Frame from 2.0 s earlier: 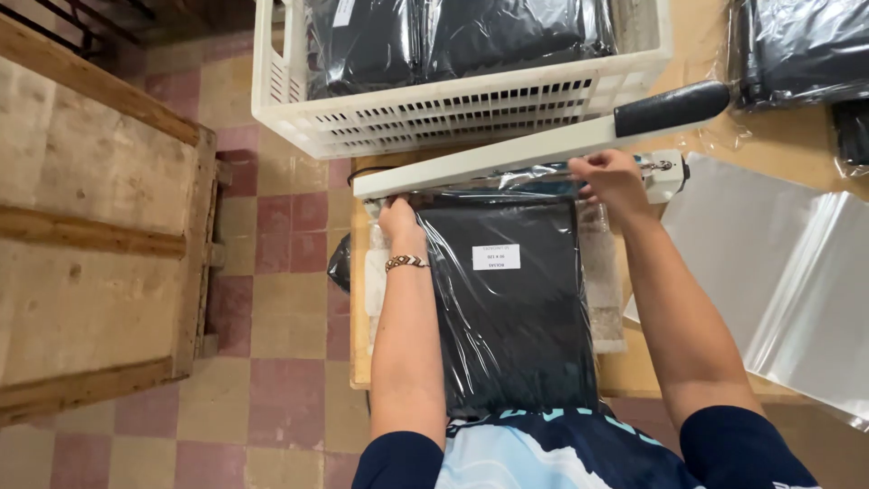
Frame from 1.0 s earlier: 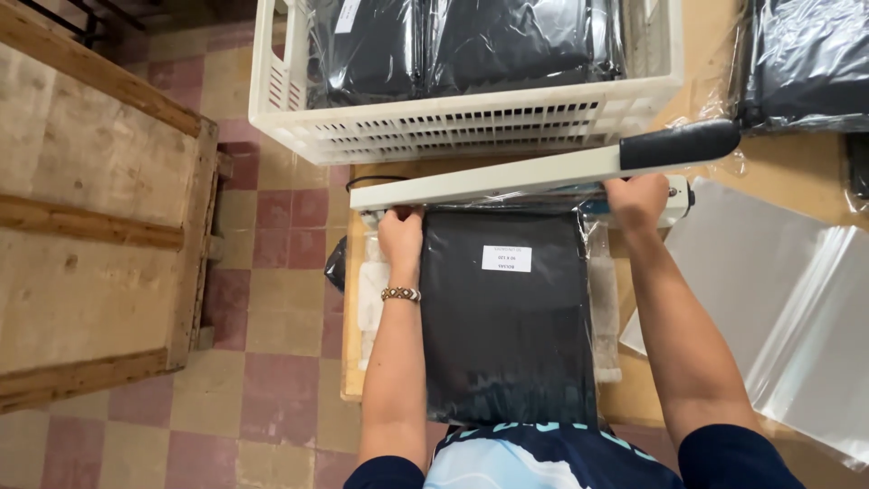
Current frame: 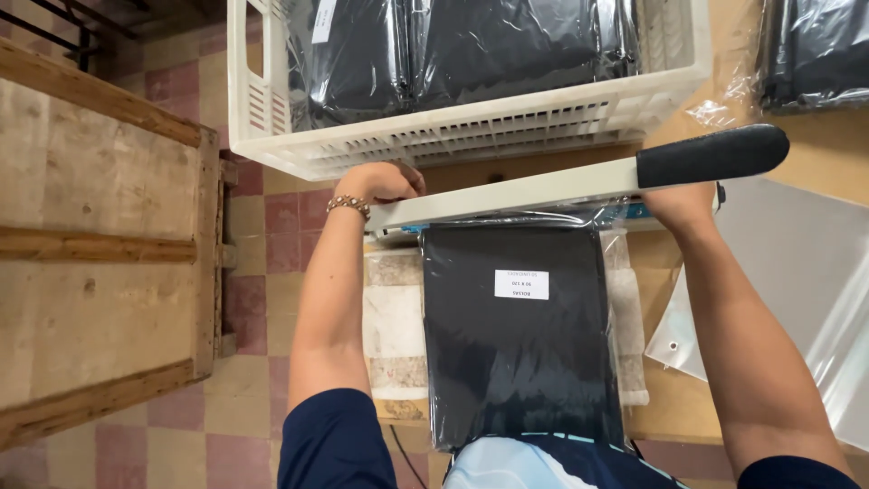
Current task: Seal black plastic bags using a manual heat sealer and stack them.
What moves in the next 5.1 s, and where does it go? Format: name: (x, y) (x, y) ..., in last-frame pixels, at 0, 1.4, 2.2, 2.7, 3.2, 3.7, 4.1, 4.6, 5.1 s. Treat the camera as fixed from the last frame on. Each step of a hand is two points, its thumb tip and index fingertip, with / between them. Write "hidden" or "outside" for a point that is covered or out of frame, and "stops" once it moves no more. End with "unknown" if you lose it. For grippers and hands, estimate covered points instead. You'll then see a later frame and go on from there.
wrapped pack of black bags: (520, 333) (518, 343) (515, 349) (514, 351) (514, 350) (515, 351) (519, 347) (516, 345) (508, 341)
heat sealer arm with black handle: (570, 185) (570, 185) (570, 185) (533, 205) (528, 205) (532, 202) (536, 204) (524, 208) (556, 182)
left hand: (419, 204)/(424, 196) (566, 316)/(563, 244) (577, 314)/(572, 247) (577, 311)/(572, 248) (583, 306)/(573, 246) (613, 306)/(616, 267) (614, 300)/(614, 265) (613, 298)/(611, 265) (480, 283)/(477, 255)
right hand: (645, 172)/(653, 179) (586, 332)/(619, 296) (581, 218)/(575, 208) (578, 173)/(608, 168) (572, 183)/(601, 164) (570, 181)/(598, 159) (570, 182)/(599, 157) (571, 189)/(595, 168) (530, 276)/(535, 260)

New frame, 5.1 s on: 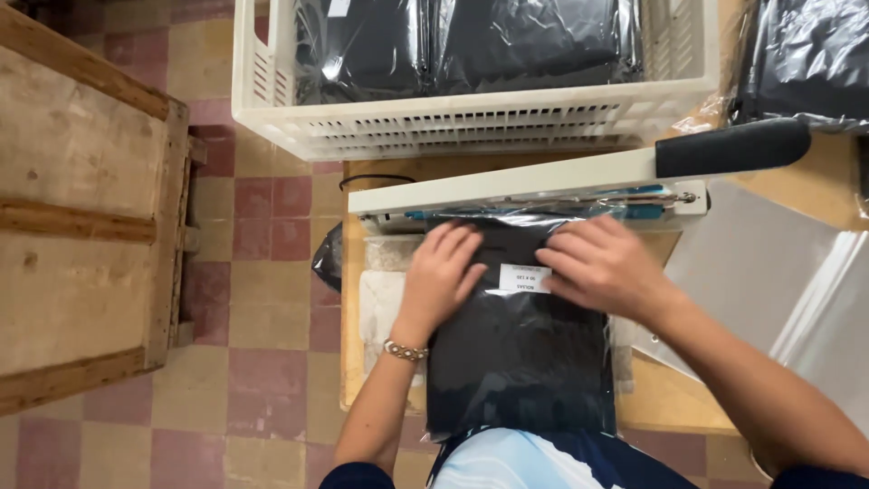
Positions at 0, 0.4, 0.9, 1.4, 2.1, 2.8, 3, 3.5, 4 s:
heat sealer arm with black handle: (578, 173) (578, 173) (559, 189) (549, 193) (577, 185) (577, 185) (577, 185) (563, 188) (552, 193)
left hand: (492, 269)/(492, 241) (476, 265)/(462, 225) (585, 320)/(592, 264) (584, 314)/(586, 261) (442, 189)/(446, 175) (433, 189)/(437, 189) (436, 189)/(439, 188) (498, 182)/(496, 181) (514, 190)/(513, 186)
right hand: (547, 263)/(552, 248) (551, 252)/(553, 220) (568, 166)/(601, 149) (571, 176)/(594, 155) (621, 204)/(633, 202) (623, 194)/(643, 191) (640, 192)/(658, 196) (573, 180)/(594, 168) (557, 171)/(585, 178)

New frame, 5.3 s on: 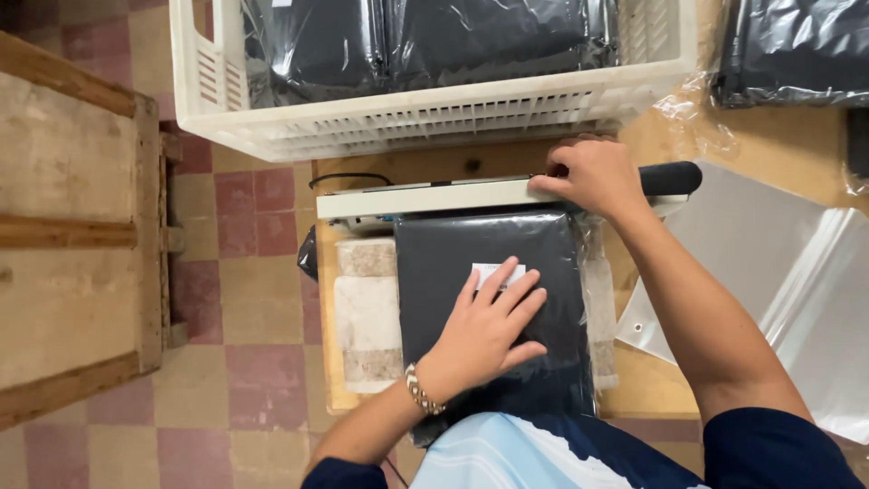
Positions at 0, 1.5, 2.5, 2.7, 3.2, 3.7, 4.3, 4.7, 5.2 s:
wrapped pack of black bags: (494, 315) (494, 310) (498, 327) (495, 329) (493, 325) (498, 321) (498, 321) (497, 321) (516, 325)
left hand: (544, 348)/(541, 290) (416, 418)/(399, 407) (441, 322)/(428, 298) (451, 311)/(428, 292) (450, 296)/(431, 280) (452, 296)/(437, 284) (453, 286)/(443, 280) (454, 284)/(448, 279) (472, 283)/(465, 278)

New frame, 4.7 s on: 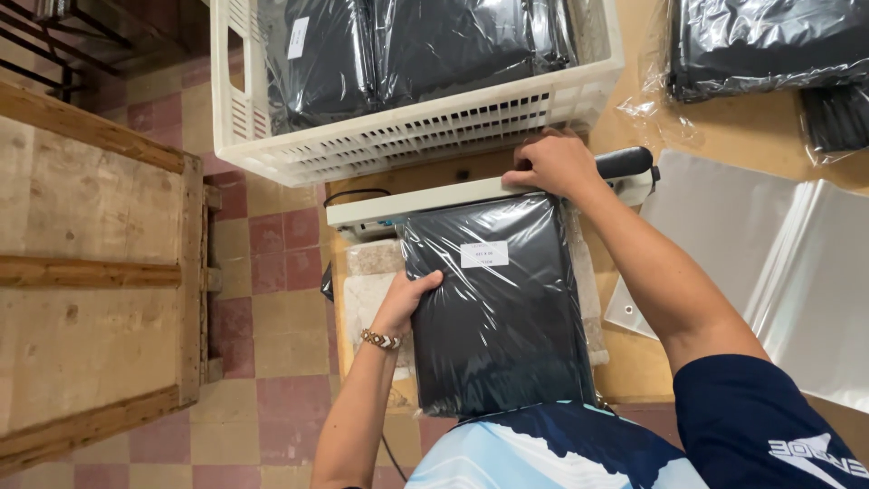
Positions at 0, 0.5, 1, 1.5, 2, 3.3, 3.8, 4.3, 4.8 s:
wrapped pack of black bags: (492, 303) (508, 304) (534, 345) (457, 366) (441, 346) outside (370, 22) stops
left hand: (448, 268)/(444, 267) (463, 266)/(458, 264) (485, 385)/(479, 367) (411, 431)/(380, 393) (381, 377)/(374, 358) (300, 18)/(284, 5) (315, 50)/(273, 38) (311, 307)/(304, 290) (301, 367)/(292, 348)
right hand: (501, 178)/(521, 169) (501, 179)/(523, 170) (502, 171)/(525, 166) (562, 317)/(522, 253) (533, 396)/(554, 340) outside (412, 38)/(437, 32) (555, 190)/(556, 179) (557, 173)/(574, 148)

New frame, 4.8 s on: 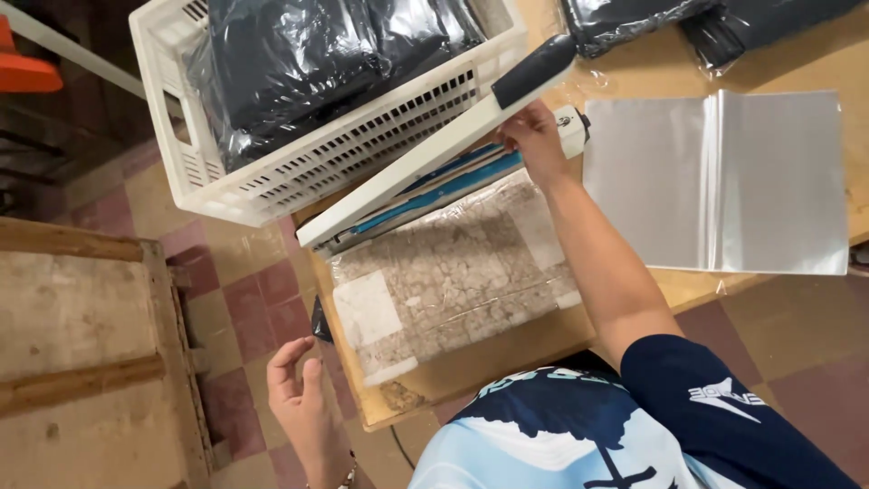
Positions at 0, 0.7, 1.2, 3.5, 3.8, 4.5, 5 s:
wrapped pack of black bags: (635, 19) (635, 19) (635, 19) (543, 226) (475, 314) (483, 294) (494, 290)
left hand: (312, 360)/(298, 344) (515, 314)/(499, 263) (646, 21)/(635, 33) (480, 336)/(433, 290) (400, 405)/(312, 331) (382, 232)/(375, 225) (392, 220)/(391, 223)
right hand: (500, 126)/(507, 99) (531, 283)/(531, 289) (742, 64)/(728, 55) unknown

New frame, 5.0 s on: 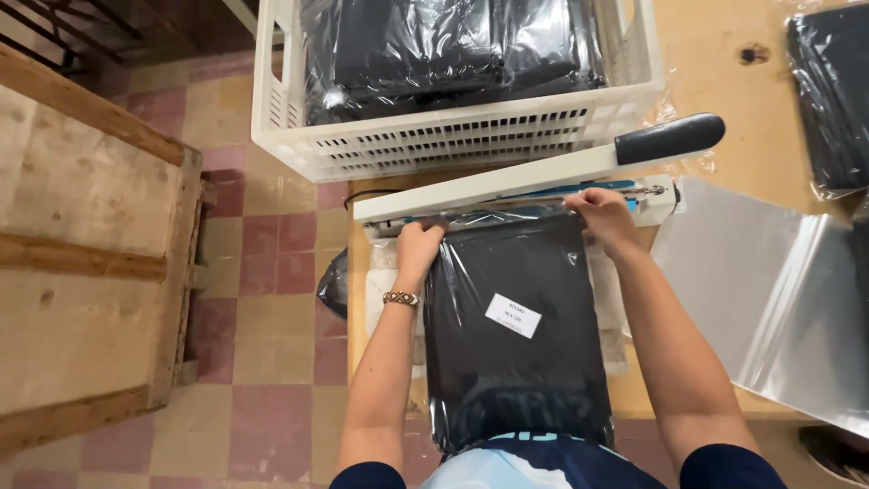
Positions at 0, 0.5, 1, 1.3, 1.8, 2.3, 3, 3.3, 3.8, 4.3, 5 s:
wrapped pack of black bags: (517, 330) (517, 333) (517, 335) (517, 332) (519, 323) (519, 324) (515, 326) (512, 314) (513, 319) (520, 293) (515, 310)
left hand: (445, 225)/(441, 227) (425, 216)/(431, 220) (407, 230)/(406, 231) (392, 162)/(385, 160) (446, 195)/(434, 191) (428, 203)/(432, 199) (429, 182)/(431, 189) (580, 250)/(569, 208) (584, 256)/(568, 204) (518, 280)/(495, 232) (516, 286)/(494, 218)
right hand: (568, 195)/(568, 207) (593, 192)/(591, 198) (593, 195)/(593, 197) (597, 195)/(598, 197) (604, 194)/(603, 201) (611, 199)/(617, 205) (613, 197)/(620, 197) (617, 198)/(625, 201) (610, 200)/(621, 208) (516, 264)/(525, 227) (513, 283)/(523, 217)

